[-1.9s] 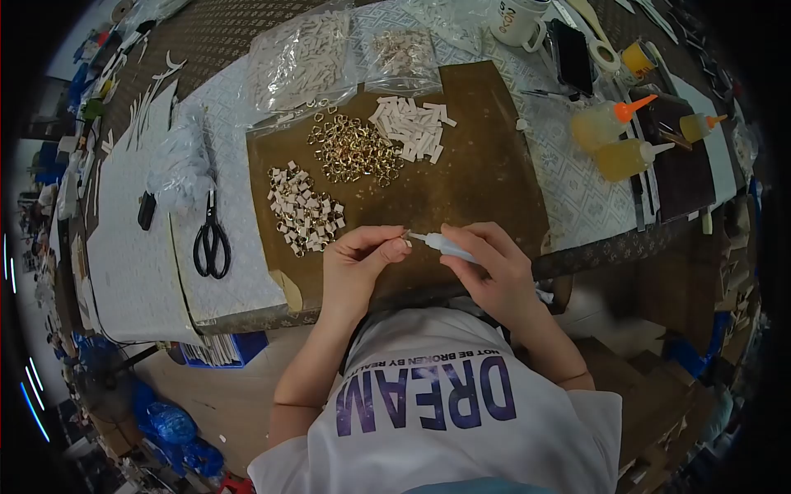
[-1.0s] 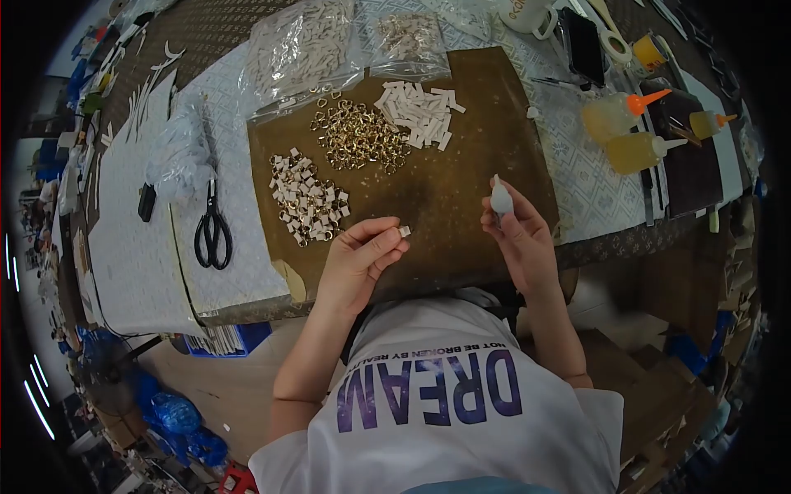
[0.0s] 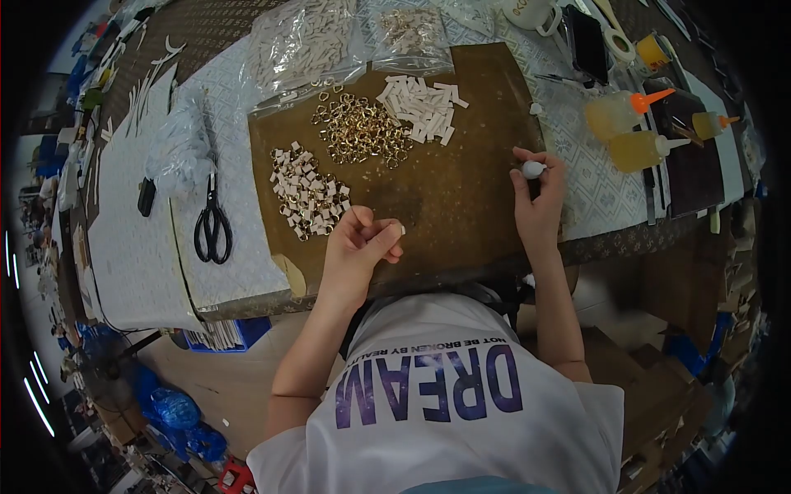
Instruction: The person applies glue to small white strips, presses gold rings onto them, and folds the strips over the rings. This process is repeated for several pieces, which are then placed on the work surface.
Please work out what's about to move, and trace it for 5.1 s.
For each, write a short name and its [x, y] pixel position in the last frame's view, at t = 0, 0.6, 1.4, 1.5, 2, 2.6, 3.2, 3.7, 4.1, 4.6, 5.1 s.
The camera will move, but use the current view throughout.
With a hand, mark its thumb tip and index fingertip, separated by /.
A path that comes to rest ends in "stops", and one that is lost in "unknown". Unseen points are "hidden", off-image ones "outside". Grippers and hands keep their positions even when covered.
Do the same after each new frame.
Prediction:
gold ring with folded white strip: [402, 230] [396, 229] [391, 227] [391, 227] [391, 227] [340, 234] stops
small white strip: hidden hidden [442, 198] [442, 206] [436, 215] [420, 232] [413, 234] [418, 228] stops
left hand: [393, 228]/[372, 225] [389, 229]/[365, 237] [381, 229]/[352, 245] [381, 230]/[352, 244] [384, 230]/[353, 246] [404, 249]/[405, 240] [398, 252]/[397, 241] [405, 250]/[393, 228] [409, 250]/[399, 232] stops
right hand: [518, 171]/[533, 153] [454, 142]/[459, 123] [444, 209]/[444, 196] [444, 212]/[445, 197] [445, 219]/[436, 214] [425, 248]/[421, 238] [416, 249]/[420, 243] [425, 239]/[423, 236] stops

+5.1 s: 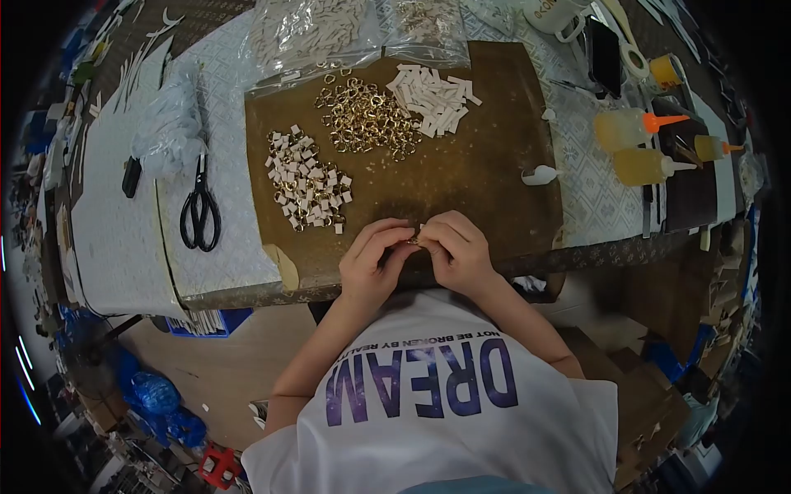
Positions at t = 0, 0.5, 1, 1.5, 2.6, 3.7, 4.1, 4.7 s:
left hand: [411, 243]/[407, 230] [411, 240]/[406, 230] [412, 242]/[406, 231] [411, 240]/[404, 232] [403, 239]/[398, 224] [376, 233]/[378, 225] [401, 240]/[401, 223] [397, 239]/[397, 233]

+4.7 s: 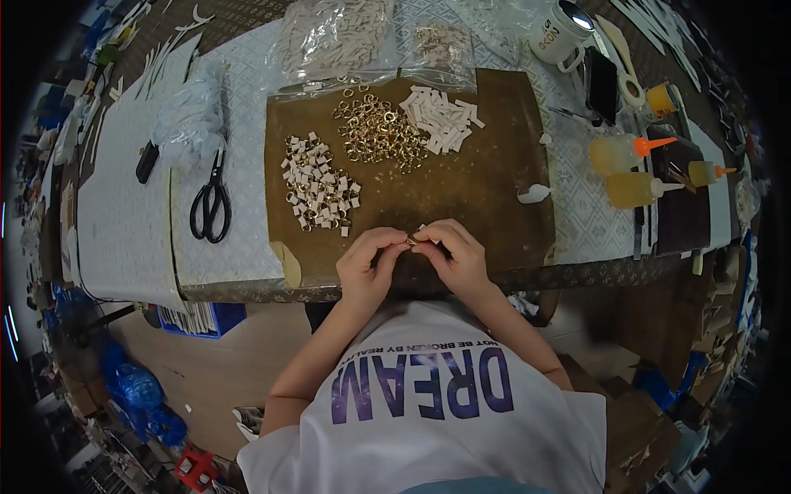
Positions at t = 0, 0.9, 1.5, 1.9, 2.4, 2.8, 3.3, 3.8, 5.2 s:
gold ring: [410, 241] [423, 222] hidden hidden hidden hidden hidden hidden hidden
handful of gold rings with white tabs: [319, 184] [319, 184] [309, 167] [315, 179] [323, 174] [431, 80] [444, 65] [444, 74] hidden
small clear bag of tabbed rings: [440, 53] [440, 53] [440, 53] [439, 47] [443, 46] [449, 40] [447, 37] [445, 41] [441, 52]
left hand: [399, 243]/[400, 237] [356, 226]/[341, 199] [337, 184]/[329, 171] [340, 192]/[336, 180] [325, 129]/[337, 134] [436, 59]/[445, 60] [437, 43]/[450, 39] [438, 56]/[444, 50] [302, 153]/[304, 136]
right hand: [419, 245]/[423, 235] [439, 223]/[426, 208] [450, 88]/[451, 66] [455, 61]/[463, 61] [455, 57]/[461, 56] [472, 56]/[474, 53] [480, 49]/[482, 51] [478, 51]/[484, 52] [359, 164]/[353, 151]

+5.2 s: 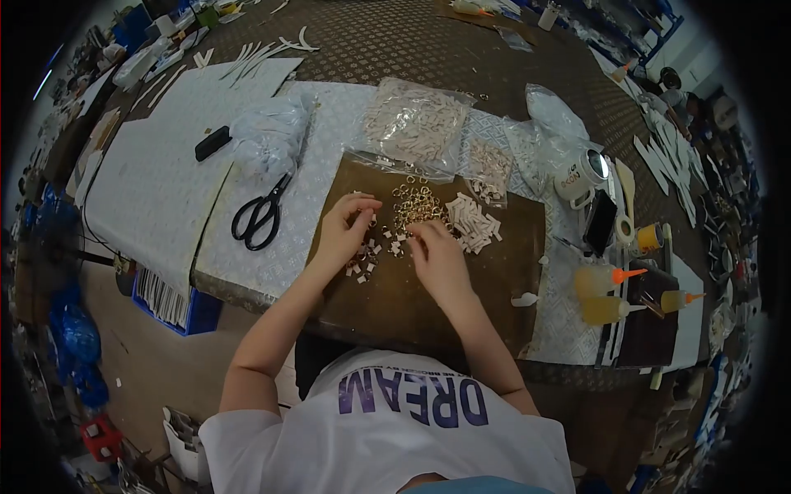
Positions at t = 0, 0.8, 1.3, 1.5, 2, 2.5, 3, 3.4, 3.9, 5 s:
handful of gold rings with white tabs: [368, 254] [384, 253] [387, 255] [379, 258] [375, 260] [373, 262] [357, 259] [350, 257] [351, 258] [373, 254]
left hand: [370, 213]/[374, 200] [386, 268]/[387, 241] [386, 262]/[384, 250] [377, 266]/[374, 256] [374, 265]/[369, 256] [371, 266]/[368, 258] [345, 241]/[349, 238] [313, 246]/[342, 248] [337, 306]/[329, 253] [383, 275]/[387, 243]
right hand: [414, 240]/[413, 229] [408, 252]/[407, 239] [403, 235]/[405, 229] [404, 234]/[404, 231] [391, 238]/[394, 232] [408, 227]/[413, 222] [387, 238]/[389, 237] [396, 253]/[399, 252] [383, 234]/[387, 234] [479, 341]/[478, 336]

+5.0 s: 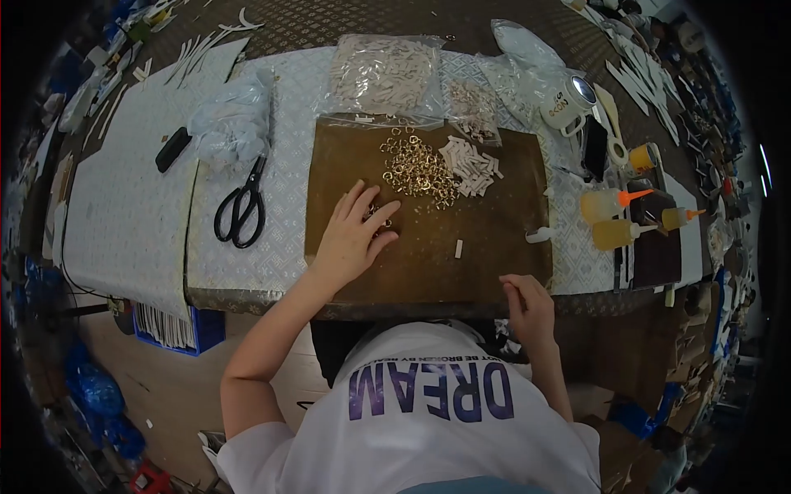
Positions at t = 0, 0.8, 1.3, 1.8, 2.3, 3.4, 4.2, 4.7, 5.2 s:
handful of gold rings with white tabs: [377, 219] [358, 207] [346, 207] [441, 149] [471, 128] hidden hidden hidden hidden
small clear bag of tabbed rings: [472, 109] [472, 109] [474, 109] [476, 108] [479, 101] [474, 109] [474, 107] [480, 99] [484, 97]
few gold rings with white tabs: hidden hidden hidden hidden hidden [358, 243] [397, 209] hidden hidden
left hand: [392, 239]/[390, 203] [380, 203]/[372, 204] [365, 191]/[353, 208] [442, 126]/[447, 132] [468, 113]/[477, 112] [355, 230]/[356, 209] [400, 217]/[401, 207] [478, 121]/[485, 107] [486, 124]/[487, 116]
right hand: [509, 286]/[507, 282] [505, 200]/[501, 194] [496, 135]/[507, 131] [500, 122]/[502, 124] [501, 120]/[503, 121] [500, 121]/[501, 123] [498, 126]/[500, 126] [506, 124]/[508, 120] [517, 123]/[519, 119]

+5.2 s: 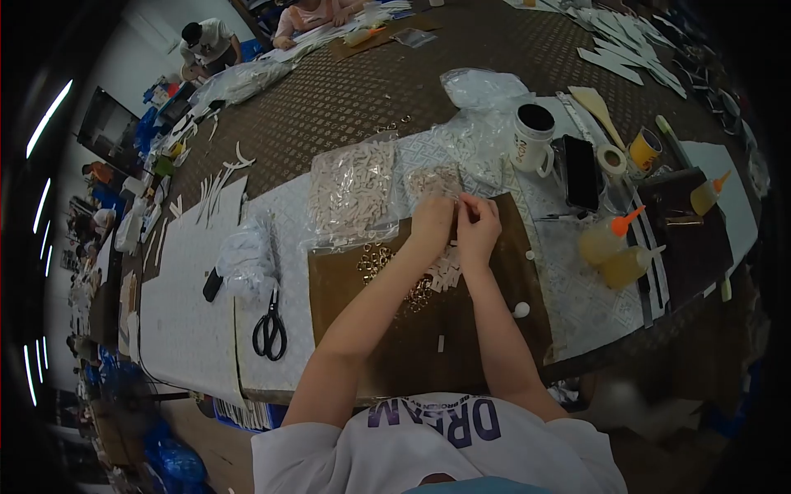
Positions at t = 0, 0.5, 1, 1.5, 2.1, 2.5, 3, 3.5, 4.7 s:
gold ring: hidden hidden hidden hidden hidden hidden hidden [404, 290] [415, 343]
left hand: [446, 208]/[446, 199] [385, 252]/[396, 240] [384, 266]/[380, 247] [371, 274]/[370, 255] [382, 271]/[383, 253] [398, 292]/[399, 273] [418, 302]/[419, 295] [399, 298]/[403, 292] [405, 342]/[415, 333]
right hand: [464, 202]/[464, 197] [448, 209]/[452, 201] [439, 267]/[441, 261] [435, 362]/[432, 349] [443, 358]/[436, 346] [444, 356]/[442, 347] [443, 350]/[448, 346] [441, 335]/[439, 330] [431, 342]/[428, 333]

